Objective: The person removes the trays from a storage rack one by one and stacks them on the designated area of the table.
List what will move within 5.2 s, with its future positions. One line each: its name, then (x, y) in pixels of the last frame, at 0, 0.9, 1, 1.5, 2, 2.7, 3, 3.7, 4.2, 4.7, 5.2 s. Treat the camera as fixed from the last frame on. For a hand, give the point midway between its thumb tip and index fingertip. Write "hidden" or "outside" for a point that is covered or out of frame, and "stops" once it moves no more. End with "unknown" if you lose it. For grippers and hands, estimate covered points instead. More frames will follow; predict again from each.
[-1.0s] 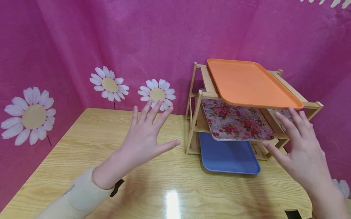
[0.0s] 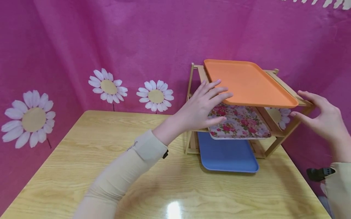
orange plastic tray: (246, 82) (237, 87) (237, 88) (233, 92) (220, 90) (213, 87) (211, 87) (208, 86) (199, 83) (193, 79) (188, 77)
left hand: (228, 107) (208, 103) (207, 104) (196, 102) (178, 95) (178, 93) (199, 107) (202, 111) (176, 94) (163, 83) (154, 79)
right hand: (292, 104) (290, 100) (290, 100) (289, 100) (273, 98) (261, 98) stops

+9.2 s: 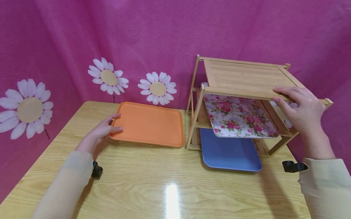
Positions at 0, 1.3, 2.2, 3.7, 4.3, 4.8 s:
left hand: (127, 121) (132, 127) (134, 119) (191, 132) (218, 134) (226, 133)

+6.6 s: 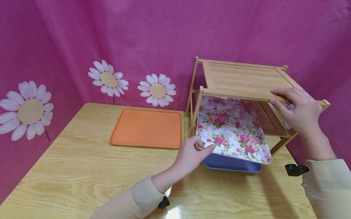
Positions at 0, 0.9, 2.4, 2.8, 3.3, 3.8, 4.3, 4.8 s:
white floral tray: (230, 127) (228, 138) (209, 159) (194, 160) (171, 162) (149, 163) (136, 149) (138, 137)
left hand: (209, 147) (199, 149) (173, 139) (161, 137) (143, 137) (125, 137) (113, 128) (118, 119)

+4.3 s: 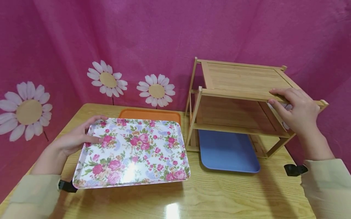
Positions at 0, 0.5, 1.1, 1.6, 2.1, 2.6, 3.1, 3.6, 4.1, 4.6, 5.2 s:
white floral tray: (135, 150) (137, 137) (143, 132) (146, 127) stops
left hand: (112, 128) (117, 119) (124, 117) (127, 117) (128, 120) (131, 121) (130, 122) (131, 120) (135, 117) (142, 119) (166, 130)

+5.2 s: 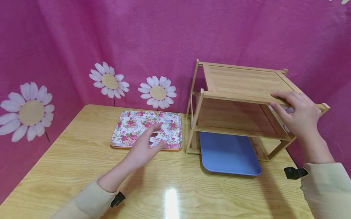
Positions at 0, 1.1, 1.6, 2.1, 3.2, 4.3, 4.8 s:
blue plastic tray: (229, 153) (229, 153) (229, 153) (229, 154) (219, 160) (218, 168) (219, 169)
left hand: (167, 132) (206, 153) (212, 157) (212, 158) (204, 168) (194, 167) (191, 165)

